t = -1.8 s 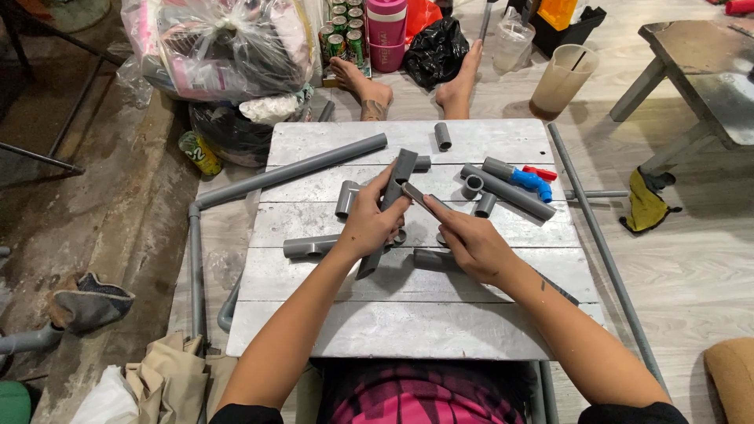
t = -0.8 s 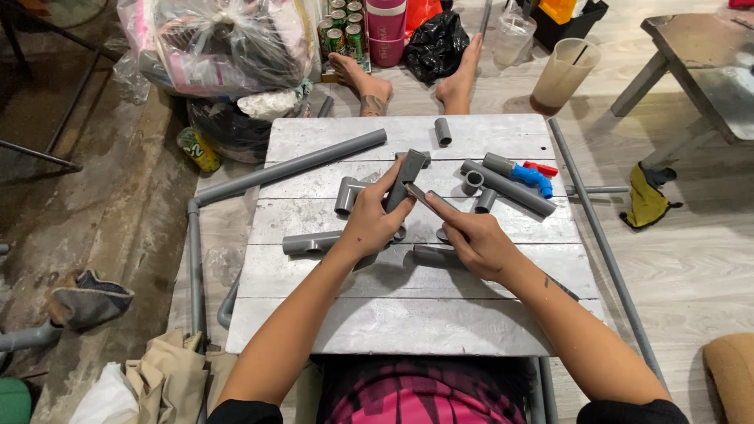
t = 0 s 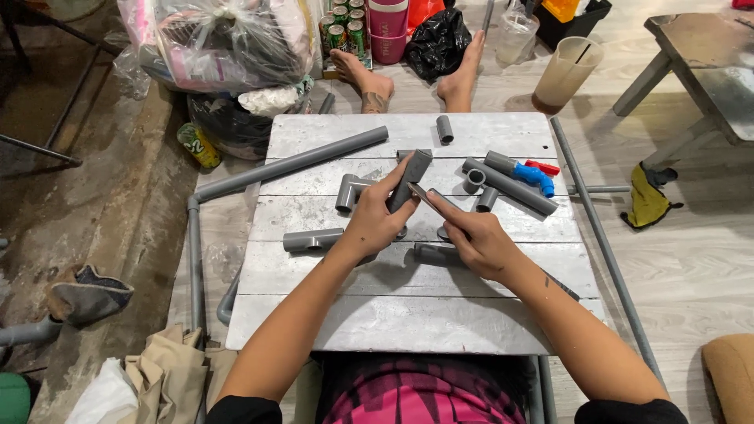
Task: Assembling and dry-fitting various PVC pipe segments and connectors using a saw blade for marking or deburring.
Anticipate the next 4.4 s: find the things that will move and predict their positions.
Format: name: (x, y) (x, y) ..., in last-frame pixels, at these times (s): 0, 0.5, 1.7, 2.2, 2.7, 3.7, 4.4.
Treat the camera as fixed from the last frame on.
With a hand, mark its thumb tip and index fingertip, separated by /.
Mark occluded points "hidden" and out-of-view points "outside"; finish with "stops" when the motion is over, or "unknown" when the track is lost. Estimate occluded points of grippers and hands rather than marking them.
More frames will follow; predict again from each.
left hand: (412, 200)/(414, 156) (413, 202)/(414, 156) (410, 189)/(406, 142) (408, 189)/(403, 153) (411, 181)/(418, 181) (409, 189)/(421, 186) (403, 200)/(422, 174)

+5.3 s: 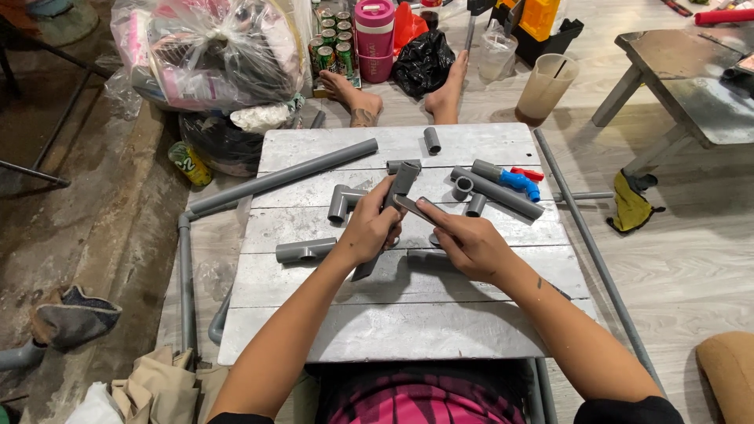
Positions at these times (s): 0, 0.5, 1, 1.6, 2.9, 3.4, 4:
notched gray PVC pipe with slanted end: (386, 216) (381, 215) (387, 216) (380, 214) (388, 222) (386, 260) (374, 255)
dark flat metal file: (421, 213) (421, 213) (422, 214) (423, 211) (441, 208) (435, 219) (437, 218)
left hand: (398, 213)/(415, 189) (391, 209)/(408, 189) (399, 216)/(416, 195) (392, 214)/(411, 195) (404, 219)/(421, 203) (419, 249)/(439, 240) (408, 227)/(440, 224)
right hand: (440, 230)/(421, 203) (441, 229)/(420, 201) (441, 228)/(419, 200) (446, 228)/(423, 201) (457, 220)/(438, 193) (433, 233)/(425, 206) (437, 233)/(430, 208)

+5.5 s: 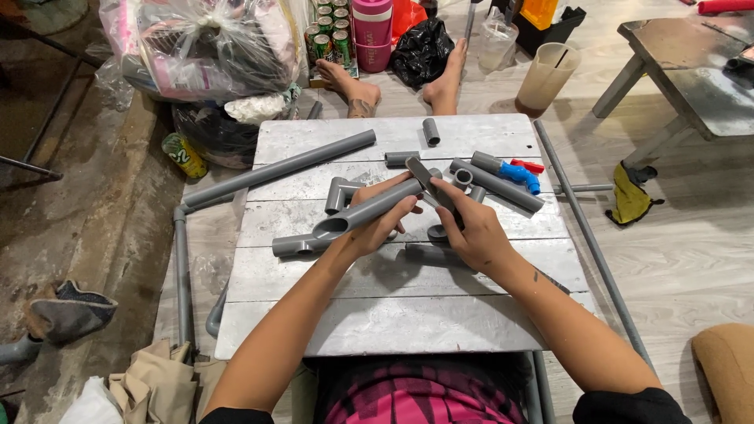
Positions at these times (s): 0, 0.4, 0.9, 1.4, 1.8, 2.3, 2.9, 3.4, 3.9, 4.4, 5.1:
notched gray PVC pipe with slanted end: (375, 206) (379, 207) (383, 208) (379, 206) (379, 207) (372, 202) (365, 204) (366, 201) (368, 192) (366, 183) (280, 220)
dark flat metal file: (432, 188) (430, 190) (429, 190) (427, 190) (427, 190) (429, 192) (429, 191) (433, 187) (433, 174) (436, 158) (517, 182)
left hand: (417, 200)/(419, 170) (417, 199)/(415, 168) (421, 201)/(418, 174) (414, 198)/(412, 169) (417, 198)/(416, 170) (407, 193)/(403, 164) (403, 188)/(399, 158) (408, 185)/(408, 154) (402, 180)/(404, 150) (402, 166)/(402, 138) (319, 199)/(316, 165)
right hand: (442, 209)/(433, 180) (436, 210)/(427, 181) (437, 212)/(428, 181) (436, 213)/(426, 181) (437, 214)/(427, 182) (436, 214)/(426, 181) (438, 214)/(428, 182) (443, 210)/(429, 178) (448, 201)/(432, 170) (454, 180)/(437, 152) (523, 204)/(517, 166)

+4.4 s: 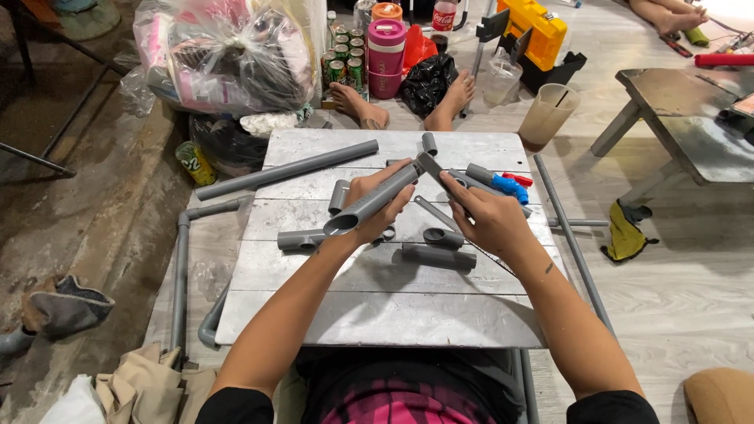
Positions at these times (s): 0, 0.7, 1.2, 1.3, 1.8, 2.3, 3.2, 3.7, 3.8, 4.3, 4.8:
notched gray PVC pipe with slanted end: (373, 199) (290, 228) (219, 311) (216, 312) (228, 280) (231, 271) (229, 272) (230, 271) (232, 271) (306, 261) (360, 271)
dark flat metal file: (442, 180) (517, 209) (603, 278) (603, 278) (597, 257) (597, 248) (593, 249) (594, 249) (595, 250) (501, 238) (414, 257)
small white plank table: (399, 228) (399, 228) (410, 231) (409, 231) (412, 212) (413, 205) stops
left hand: (409, 185)/(411, 160) (329, 210)/(329, 178) (234, 279)/(218, 255) (231, 278)/(215, 256) (243, 253)/(224, 230) (244, 242)/(229, 220) (243, 241)/(228, 221) (243, 240)/(230, 219) (245, 240)/(231, 219) (338, 244)/(333, 217) (395, 261)/(397, 232)
right hand: (457, 202)/(442, 175) (522, 230)/(518, 194) (590, 294)/(612, 269) (591, 293)/(614, 270) (586, 271)/(606, 249) (585, 262)/(605, 239) (582, 262)/(602, 239) (584, 262)/(602, 240) (584, 263)/(604, 241) (498, 259)/(500, 239) (421, 280)/(412, 254)

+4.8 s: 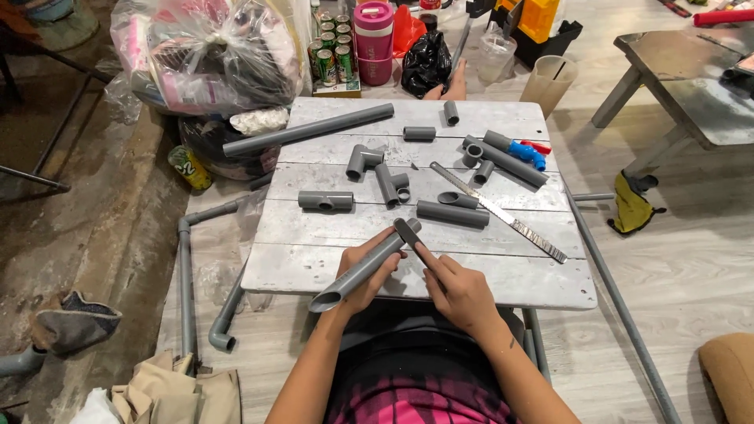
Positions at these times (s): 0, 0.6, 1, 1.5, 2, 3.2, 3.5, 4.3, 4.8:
notched gray PVC pipe with slanted end: (364, 266) (356, 264) (359, 266) (364, 268) (355, 266) (332, 258) (333, 261) (329, 260) (333, 271)
dark flat metal file: (418, 247) (418, 257) (419, 258) (420, 258) (418, 258) (391, 259) (392, 261) (387, 262) (392, 272)
left hand: (399, 254)/(399, 223) (389, 251)/(392, 225) (394, 254)/(398, 226) (398, 255)/(399, 228) (387, 252)/(388, 225) (354, 229)/(355, 219) (356, 232)/(356, 221) (355, 233)/(354, 221) (356, 238)/(356, 229)
right hand: (427, 271)/(416, 245) (427, 275)/(412, 249) (427, 276)/(413, 249) (426, 276)/(413, 249) (425, 277)/(412, 250) (402, 220)/(394, 206) (401, 206)/(402, 198) unknown

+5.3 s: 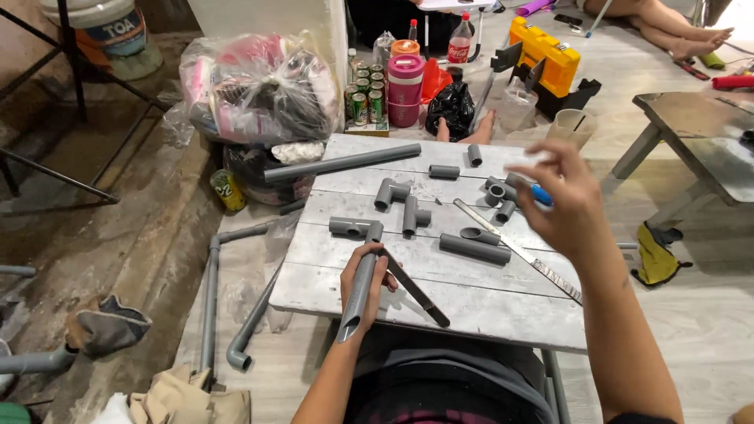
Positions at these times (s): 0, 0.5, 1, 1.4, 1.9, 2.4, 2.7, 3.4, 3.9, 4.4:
notched gray PVC pipe with slanted end: (360, 283) (359, 281) (362, 281) (362, 278) (363, 278) (376, 285) (379, 285) (286, 264) (289, 260) (277, 284)
dark flat metal file: (417, 291) (414, 285) (414, 277) (421, 273) (424, 275) (428, 273) (430, 272) (620, 268) (603, 269) (605, 285)
small white plank table: (443, 232) (443, 232) (443, 232) (443, 232) (443, 232) (443, 232) (443, 232) (446, 233) (444, 235) (442, 249)
left hand: (381, 256)/(384, 247) (385, 256)/(385, 247) (394, 262)/(393, 243) (394, 263)/(399, 242) (393, 263)/(399, 244) (408, 276)/(416, 255) (411, 277)/(417, 254) (307, 245)/(296, 225) (302, 250)/(287, 232) (293, 275)/(280, 259)
right hand: (513, 181)/(505, 168) (423, 316)/(416, 281) (428, 305)/(422, 268) (434, 301)/(432, 265) (434, 303)/(433, 267) (436, 303)/(437, 267) (438, 303)/(439, 267) (611, 288)/(616, 276) (608, 293)/(601, 306) (610, 311)/(605, 311)

